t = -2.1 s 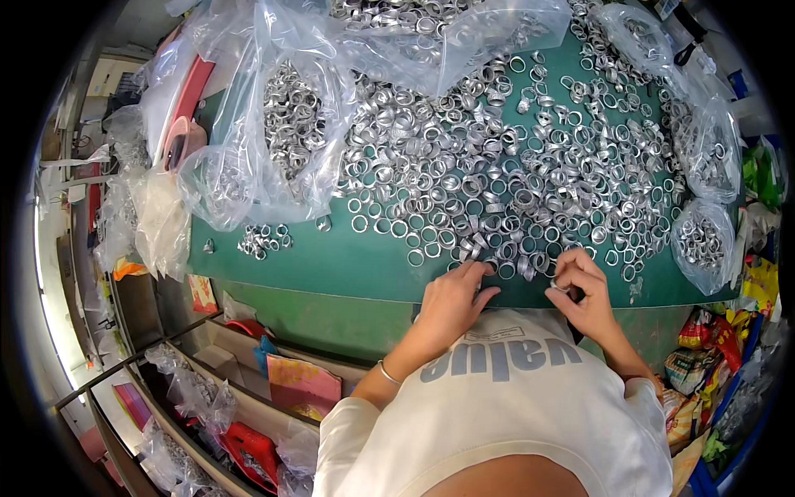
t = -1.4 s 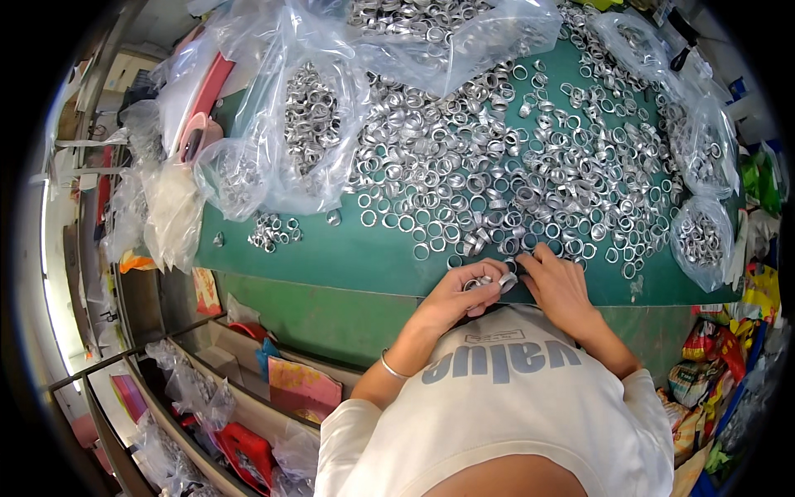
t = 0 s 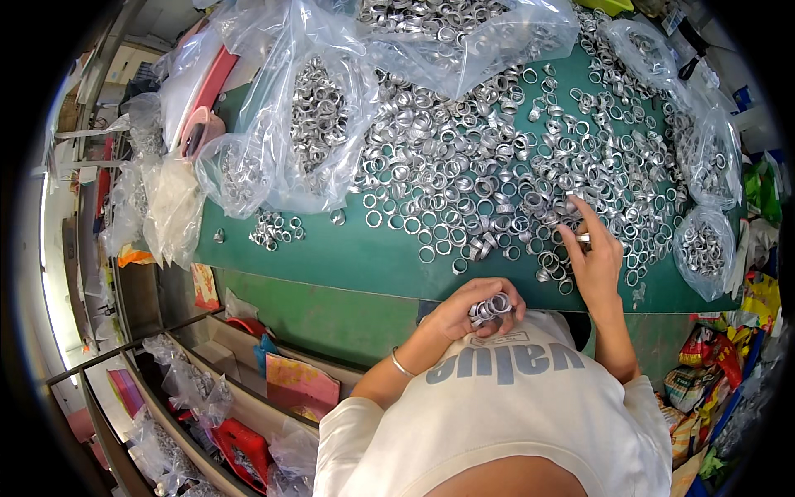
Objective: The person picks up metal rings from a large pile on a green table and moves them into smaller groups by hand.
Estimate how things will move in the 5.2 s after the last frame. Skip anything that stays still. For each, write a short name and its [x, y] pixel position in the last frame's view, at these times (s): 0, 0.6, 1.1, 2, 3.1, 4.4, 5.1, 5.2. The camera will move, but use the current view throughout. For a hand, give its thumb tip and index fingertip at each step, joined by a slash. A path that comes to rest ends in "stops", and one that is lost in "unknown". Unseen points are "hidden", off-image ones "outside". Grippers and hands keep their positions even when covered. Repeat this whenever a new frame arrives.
handful of silver rings: [489, 308] [481, 306] [474, 304] [475, 313] [473, 258] [464, 284] stops
small bunch of silver rings: hidden hidden hidden [506, 259] [539, 250] [557, 234] [546, 239] [544, 239]
left hand: [500, 285]/[512, 300] [482, 279]/[503, 296] [472, 270]/[493, 290] [489, 289]/[503, 283] [475, 255]/[473, 247] [467, 254]/[476, 263] stops
right hand: [562, 229]/[571, 207] [556, 252]/[557, 252] [495, 250]/[500, 239] [496, 257]/[496, 241] [546, 224]/[531, 235] [557, 200]/[548, 214] [491, 231]/[497, 218] [491, 226]/[498, 214]

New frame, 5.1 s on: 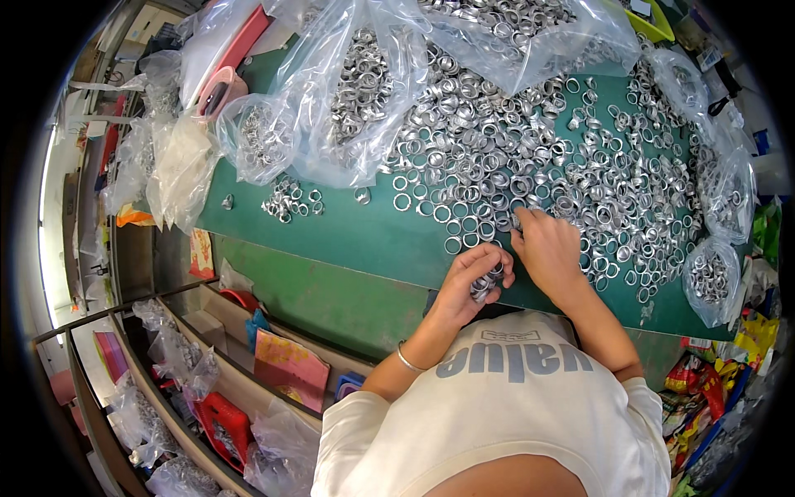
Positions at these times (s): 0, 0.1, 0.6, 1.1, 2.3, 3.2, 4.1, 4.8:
handful of silver rings: [486, 282] [486, 282] [494, 280] [512, 273] [513, 251] [533, 251] [478, 74] hidden
small bunch of silver rings: [572, 246] [571, 246] [563, 249] [525, 271] hidden hidden hidden hidden
left hand: [493, 253]/[501, 263] [492, 253]/[500, 265] [495, 249]/[524, 246] [499, 238]/[525, 228] [507, 219]/[524, 218] [523, 219]/[540, 225] [434, 42]/[463, 36] [567, 226]/[580, 192]
right hand: [516, 231]/[524, 218] [518, 226]/[526, 215] [584, 217]/[558, 213] [517, 268]/[516, 256] [588, 238]/[578, 231] [607, 239]/[602, 234] [589, 225]/[585, 219] [578, 219]/[601, 186]

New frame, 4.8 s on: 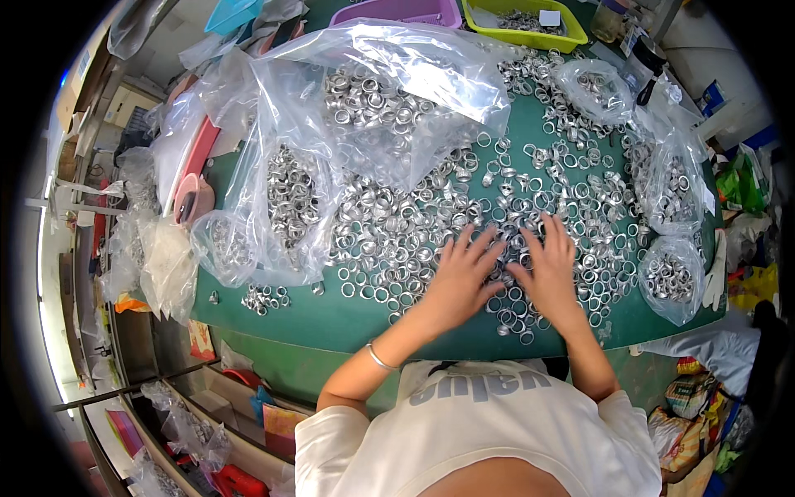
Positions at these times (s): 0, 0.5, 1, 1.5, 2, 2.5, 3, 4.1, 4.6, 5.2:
left hand: [497, 278]/[501, 244] [449, 289]/[457, 273] [431, 268]/[436, 257] [451, 278]/[455, 259] [441, 278]/[448, 262] [454, 268]/[455, 252] [479, 275]/[500, 264] [471, 263]/[495, 247] [486, 280]/[510, 282] [488, 284]/[516, 272]
right hand: [512, 266]/[528, 229] [541, 283]/[549, 274] [512, 257]/[512, 245] [515, 254]/[518, 241] [529, 246]/[526, 247] [526, 252]/[524, 257] [500, 285]/[494, 278] [520, 249]/[521, 246] [538, 233]/[541, 226] [551, 235]/[554, 235]

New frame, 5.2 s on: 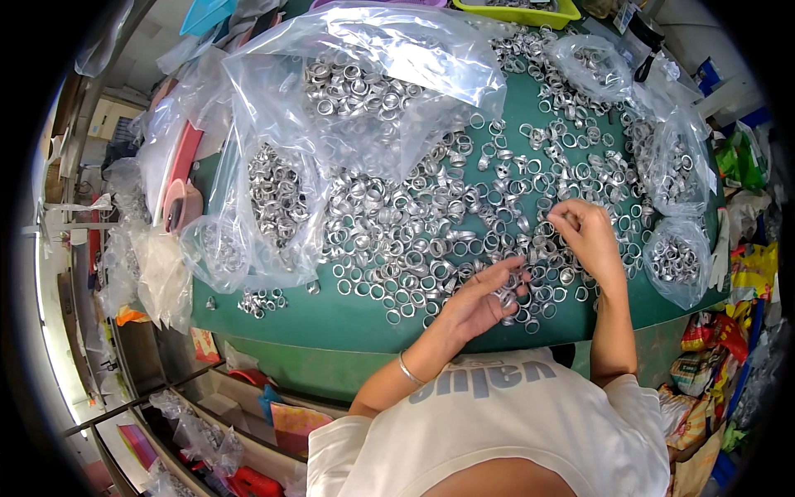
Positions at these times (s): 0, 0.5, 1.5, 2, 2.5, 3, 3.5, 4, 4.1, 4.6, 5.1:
handful of silver rings: [507, 290] [513, 286] [512, 280] [504, 268] [506, 260] [506, 275] [512, 283] [508, 271] [517, 292] [468, 288] [451, 290]
left hand: [491, 273]/[518, 259] [494, 258]/[523, 258] [498, 265]/[520, 256] [484, 242]/[513, 237] [486, 238]/[513, 225] [494, 253]/[513, 250] [498, 258]/[520, 258] [486, 247]/[515, 247] [500, 265]/[528, 265] [454, 261]/[477, 260] [433, 264]/[457, 260]
right hand: [553, 219]/[557, 219] [532, 264]/[529, 253] [513, 168]/[517, 162] [525, 182]/[527, 175] [523, 218]/[517, 201] [545, 190]/[543, 182] [547, 176]/[550, 171] [544, 230]/[538, 220] [546, 234]/[539, 221] [538, 248]/[527, 237] [535, 253]/[521, 245]

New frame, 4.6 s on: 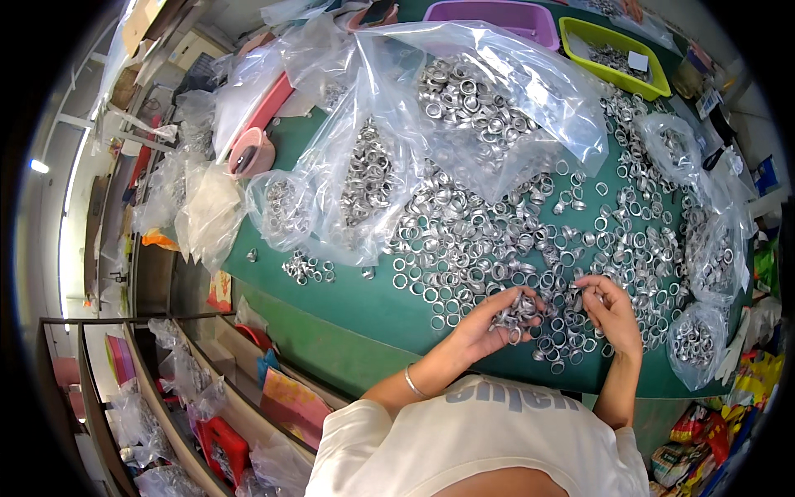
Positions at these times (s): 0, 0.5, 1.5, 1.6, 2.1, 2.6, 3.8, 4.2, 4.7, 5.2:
few silver rings: hidden hidden hidden hidden hidden hidden [514, 285] [526, 242] [503, 247] [501, 238]
left hand: [510, 288]/[530, 293] [493, 284]/[513, 287] [406, 151]/[402, 135] [402, 145]/[397, 135] [378, 153]/[362, 142] [512, 282]/[524, 262] [513, 279]/[525, 271] [522, 252]/[523, 234] [498, 251]/[496, 243] [505, 240]/[510, 222]
right hand: [584, 298]/[576, 285] [580, 302]/[570, 291] [571, 301]/[561, 294] [570, 302]/[560, 295] [562, 303]/[552, 294] [579, 287]/[579, 273] [562, 262]/[565, 247] [546, 243]/[555, 230] [574, 222]/[569, 206] [546, 233]/[555, 217]

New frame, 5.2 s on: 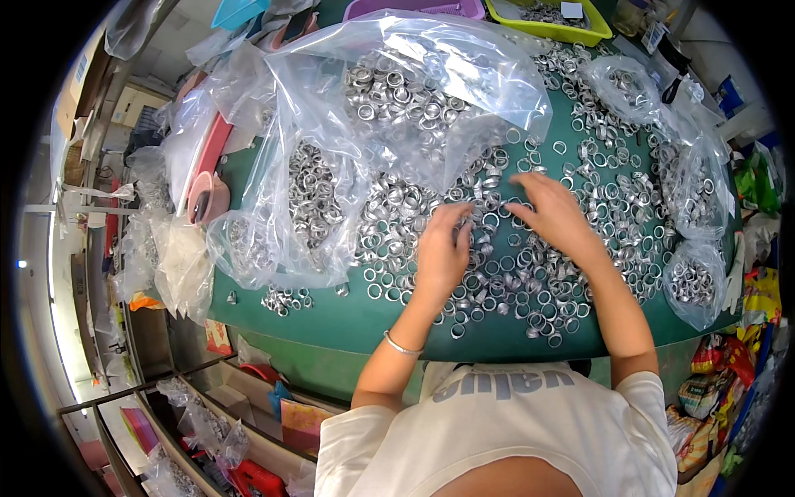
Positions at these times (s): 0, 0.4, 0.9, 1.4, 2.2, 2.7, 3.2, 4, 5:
few silver rings: [465, 224] [465, 230] [466, 238] [463, 255] [466, 274] hidden hidden hidden hidden
left hand: [469, 224]/[470, 205] [479, 227]/[471, 214] [460, 229]/[467, 221] [459, 235]/[474, 233] [466, 254]/[484, 244] [463, 271]/[466, 265] [307, 302]/[292, 301] [354, 300]/[347, 296] [416, 302]/[399, 280]
right hand: [510, 208]/[516, 189] [539, 196]/[543, 178] [539, 198]/[543, 191] [518, 216]/[514, 206] [531, 246]/[523, 231] [517, 270]/[505, 249] [526, 260]/[514, 252] [486, 283]/[488, 271] [483, 282]/[484, 268]

